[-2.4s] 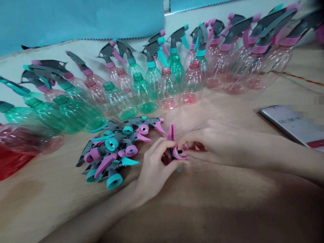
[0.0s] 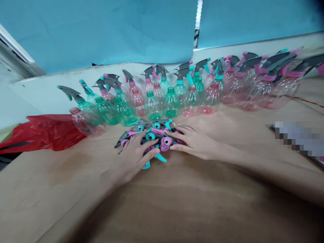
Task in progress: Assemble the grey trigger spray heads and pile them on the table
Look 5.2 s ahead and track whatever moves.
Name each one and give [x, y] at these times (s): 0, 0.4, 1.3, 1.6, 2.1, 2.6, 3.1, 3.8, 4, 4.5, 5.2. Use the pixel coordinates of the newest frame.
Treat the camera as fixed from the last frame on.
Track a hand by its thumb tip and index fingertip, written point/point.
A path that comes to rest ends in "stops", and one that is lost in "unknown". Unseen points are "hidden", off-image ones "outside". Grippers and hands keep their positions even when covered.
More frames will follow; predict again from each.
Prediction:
grey spray head with pink collar and trigger: [140, 143] [140, 143] [140, 143] [140, 143] [140, 143] [140, 143] [140, 143] [141, 147] [140, 146] [147, 144] [205, 154]
grey spray head with pink collar and trigger: [167, 141] [173, 140] [175, 145] [170, 139] [172, 137] [173, 137] [173, 138] [175, 141] [175, 142] [173, 141] [176, 135]
left hand: [156, 149]/[157, 141] [164, 148]/[158, 134] [160, 150]/[158, 135] [181, 163]/[183, 159] [181, 163]/[184, 157] [179, 162]/[184, 156] [177, 161]/[182, 159] [141, 161]/[139, 143] [137, 149]/[137, 136] [153, 142]/[149, 128] [215, 154]/[213, 142]
right hand: [176, 148]/[165, 140] [171, 150]/[167, 129] [173, 157]/[166, 135] [171, 144]/[166, 126] [174, 142]/[168, 128] [172, 143]/[167, 128] [172, 144]/[167, 129] [171, 146]/[167, 132] [171, 153]/[164, 133] [173, 153]/[166, 138] [216, 146]/[217, 155]

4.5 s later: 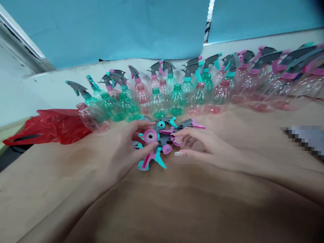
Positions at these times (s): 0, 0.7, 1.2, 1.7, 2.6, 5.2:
grey spray head with pink collar and trigger: [151, 142] [210, 156] [210, 158] [211, 161] [209, 163] [210, 164]
left hand: [158, 141]/[154, 126] [223, 157]/[221, 143] [225, 160]/[219, 147] [226, 163]/[218, 148] [224, 159]/[217, 149] [228, 165]/[217, 153]
right hand: [178, 153]/[172, 137] [225, 148]/[225, 157] [228, 156]/[229, 153] [221, 153]/[222, 148] [223, 153]/[223, 151] unknown

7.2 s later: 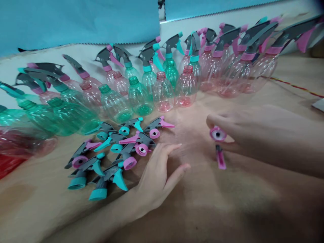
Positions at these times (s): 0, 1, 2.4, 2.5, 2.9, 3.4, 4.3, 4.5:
grey spray head with pink collar and trigger: [157, 126] [157, 126] [181, 151] [181, 156] [176, 167] [178, 170] [173, 166] [172, 165]
left hand: [185, 166]/[182, 148] [183, 170]/[187, 166] [182, 165]/[174, 155] [184, 166]/[173, 152] [185, 169]/[179, 158] [184, 170]/[181, 162] [183, 167]/[178, 161] [181, 166]/[176, 160]

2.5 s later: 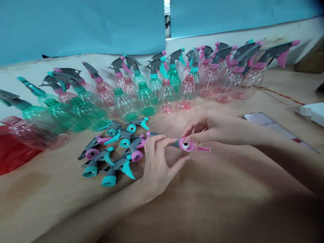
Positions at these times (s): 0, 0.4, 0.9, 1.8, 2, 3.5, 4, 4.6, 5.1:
grey spray head with pink collar and trigger: [183, 144] [179, 152] [181, 155] [177, 152] [176, 151] [177, 152] [175, 150] [180, 154] [183, 153]
left hand: [185, 156]/[176, 143] [186, 158]/[181, 148] [185, 158]/[183, 151] [184, 155]/[180, 150] [183, 155]/[179, 150] [180, 154]/[178, 150] [182, 155]/[179, 148] [182, 157]/[181, 155] [186, 161]/[189, 138]
right hand: [186, 143]/[183, 145] [182, 155]/[178, 146] [185, 160]/[174, 144] [187, 153]/[196, 158] [186, 161]/[190, 163] [184, 166]/[187, 160] [186, 160]/[179, 155] [183, 162]/[183, 155] [192, 155]/[187, 159]

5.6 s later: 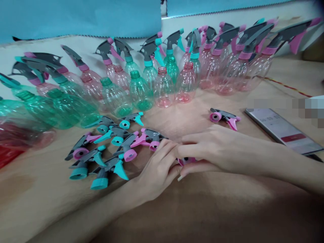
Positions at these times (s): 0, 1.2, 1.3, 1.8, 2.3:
grey spray head with pink collar and trigger: [184, 160] [189, 168] [190, 170] [192, 176] [190, 173]
left hand: [184, 163]/[189, 161] [193, 182]/[192, 160] [194, 184]/[192, 163] [195, 188]/[190, 171] [195, 184]/[187, 169]

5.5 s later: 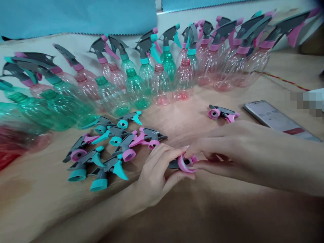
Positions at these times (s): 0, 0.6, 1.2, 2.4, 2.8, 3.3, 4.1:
grey spray head with pink collar and trigger: [184, 163] [183, 162] [189, 155] [202, 107] stops
grey spray head with pink collar and trigger: [153, 138] [153, 138] [153, 138] [177, 142] [199, 147] [196, 143] [192, 143]
left hand: [195, 178]/[189, 154] [189, 169]/[185, 147] [188, 167]/[178, 138] [172, 147]/[172, 138] [193, 156]/[190, 149] [190, 157]/[197, 148] [182, 151]/[189, 151]

